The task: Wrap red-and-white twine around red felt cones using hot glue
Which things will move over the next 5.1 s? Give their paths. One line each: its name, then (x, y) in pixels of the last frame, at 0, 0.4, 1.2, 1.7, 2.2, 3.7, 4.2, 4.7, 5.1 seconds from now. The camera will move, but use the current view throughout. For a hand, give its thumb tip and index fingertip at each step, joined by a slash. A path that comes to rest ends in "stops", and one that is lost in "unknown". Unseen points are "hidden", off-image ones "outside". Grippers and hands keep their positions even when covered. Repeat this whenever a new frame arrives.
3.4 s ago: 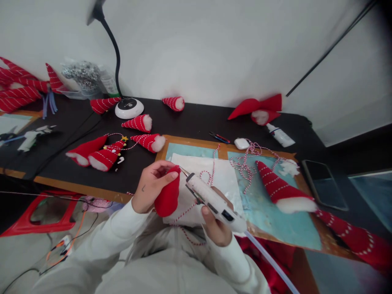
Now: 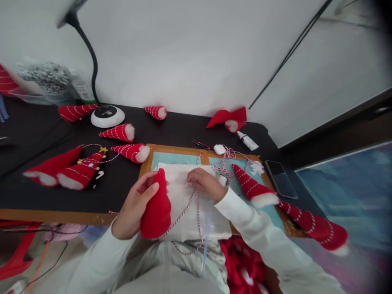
red felt cone: (157, 207) (164, 200) (168, 197) (169, 199) (174, 203) (183, 185) (187, 193) stops
red-and-white twine: (187, 206) (174, 194) (176, 203) (178, 206) (179, 179) (179, 186) (180, 190) (162, 192) (164, 195)
left hand: (160, 182)/(159, 175) (173, 183)/(170, 173) (176, 181)/(170, 171) (177, 183)/(174, 174) (174, 181)/(166, 172) (172, 172)/(169, 170) (179, 169)/(174, 170) (180, 167)/(172, 172) (181, 169)/(172, 169)
right hand: (188, 181)/(187, 184) (179, 178)/(183, 177) (179, 177)/(183, 179) (172, 181)/(182, 182) (179, 187)/(175, 177) (179, 178)/(185, 170) (187, 178)/(181, 173) (188, 181)/(182, 175) (188, 185)/(183, 177)

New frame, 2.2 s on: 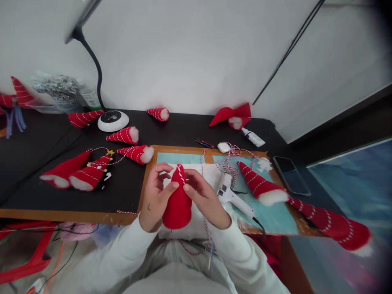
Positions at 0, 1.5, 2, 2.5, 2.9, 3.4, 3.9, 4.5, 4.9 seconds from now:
red felt cone: (178, 201) (186, 183) (191, 190) (193, 194) (193, 191) (202, 217) (191, 216) (199, 223) (188, 203)
red-and-white twine: (182, 177) (182, 183) (183, 187) (165, 189) (167, 192) (183, 180) (184, 186) (184, 191) (180, 178)
left hand: (177, 179)/(169, 171) (175, 170)/(172, 169) (182, 167)/(176, 168) (182, 165)/(175, 170) (183, 167)/(174, 167) (184, 178)/(181, 179) (186, 184)/(185, 184) (196, 200)/(194, 193) (189, 184)/(182, 178)
right hand: (182, 185)/(178, 176) (182, 176)/(188, 168) (190, 176)/(185, 172) (191, 179)/(185, 174) (191, 183)/(186, 175) (203, 192)/(195, 186) (197, 195)/(188, 191) (195, 186)/(188, 181) (181, 202)/(188, 186)

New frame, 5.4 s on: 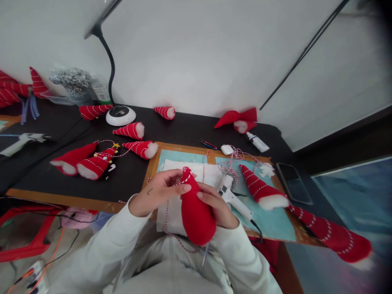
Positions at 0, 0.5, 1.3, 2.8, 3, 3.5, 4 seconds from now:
red felt cone: (196, 209) (196, 206) (199, 203) (206, 183) (208, 183) (195, 190) (188, 188)
red-and-white twine: (186, 177) (187, 176) (183, 183) (177, 171) (180, 171) (182, 174) (174, 175)
left hand: (193, 185)/(193, 181) (194, 185)/(190, 177) (189, 192)/(191, 181) (172, 173)/(176, 179) (173, 176)/(178, 182) (186, 183)/(179, 171) (182, 176)/(178, 172)
right hand: (194, 191)/(184, 185) (197, 205)/(191, 191) (209, 192)/(192, 193) (206, 196)/(217, 189) (207, 196)/(220, 189) (205, 198)/(201, 185) (191, 217)/(206, 180)

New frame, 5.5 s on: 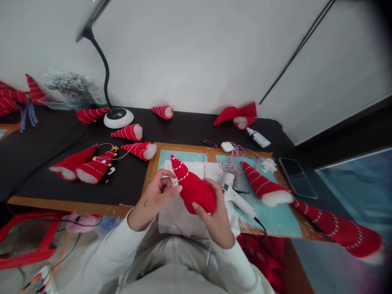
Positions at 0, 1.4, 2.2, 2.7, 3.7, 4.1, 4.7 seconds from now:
red felt cone: (194, 189) (194, 180) (187, 184) (188, 188) (185, 182) (189, 179) (192, 185)
red-and-white twine: (181, 178) (180, 175) (179, 179) (185, 182) (184, 182) (187, 182) (187, 187)
left hand: (183, 186)/(175, 178) (173, 178)/(170, 186) (185, 182)/(180, 174) (186, 186)/(186, 180) (184, 186)/(183, 177) (188, 189)/(185, 176) (185, 192)/(186, 184)
right hand: (193, 200)/(204, 180) (196, 193)/(205, 181) (186, 207)/(197, 177) (206, 191)/(194, 179) (208, 189)/(202, 173) (190, 195)/(195, 176) (205, 189)/(192, 179)

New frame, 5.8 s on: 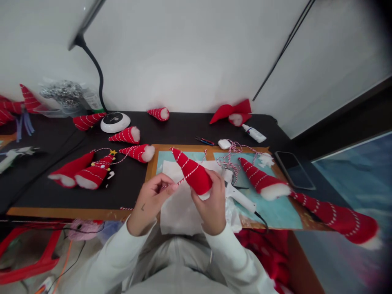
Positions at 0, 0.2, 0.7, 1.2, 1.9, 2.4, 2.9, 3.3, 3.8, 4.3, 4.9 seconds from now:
red felt cone: (194, 172) (195, 172) (185, 179) (194, 172) (182, 178) (190, 174) (184, 171) (191, 173) (195, 169) (195, 172) (188, 167)
red-and-white twine: (184, 178) (184, 179) (184, 182) (184, 182) (184, 183) (188, 180) (187, 179) (189, 185) (187, 183) stops
left hand: (178, 183)/(173, 189) (176, 184)/(170, 191) (182, 187)/(174, 178) (177, 186)/(173, 193) (180, 181)/(177, 176) (184, 181)/(182, 174) (187, 182)/(181, 176) (185, 184)/(179, 176) (181, 182)/(174, 187) (184, 180)/(179, 177) (188, 182)/(181, 176)
right hand: (194, 187)/(204, 169) (194, 187)/(205, 170) (197, 190)/(193, 179) (192, 186)/(207, 175) (201, 184)/(197, 174) (195, 181)/(193, 172) (182, 191)/(192, 169) (199, 181)/(191, 174) (200, 181)/(204, 177) (204, 179)/(194, 175) (191, 185)/(199, 172)

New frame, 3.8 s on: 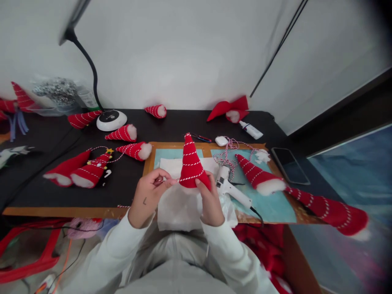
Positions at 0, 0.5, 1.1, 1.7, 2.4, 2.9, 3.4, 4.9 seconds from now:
red felt cone: (192, 166) (191, 169) (184, 164) (191, 165) (195, 177) (201, 178) (200, 178) (165, 186)
red-and-white twine: (183, 180) (184, 176) (185, 177) (183, 180) (187, 181) (183, 189) (183, 189) (162, 196)
left hand: (176, 179)/(170, 184) (179, 177)/(175, 174) (184, 179)/(178, 173) (178, 178)/(175, 177) (182, 186)/(182, 175) (174, 184)/(166, 188) (177, 186)/(166, 190) (156, 212)/(154, 223)
right hand: (196, 178)/(200, 174) (199, 176)/(190, 172) (187, 182)/(195, 169) (201, 179)/(196, 170) (187, 186)/(193, 173) (195, 188)/(196, 176) (192, 188)/(195, 169) (155, 198)/(170, 171)

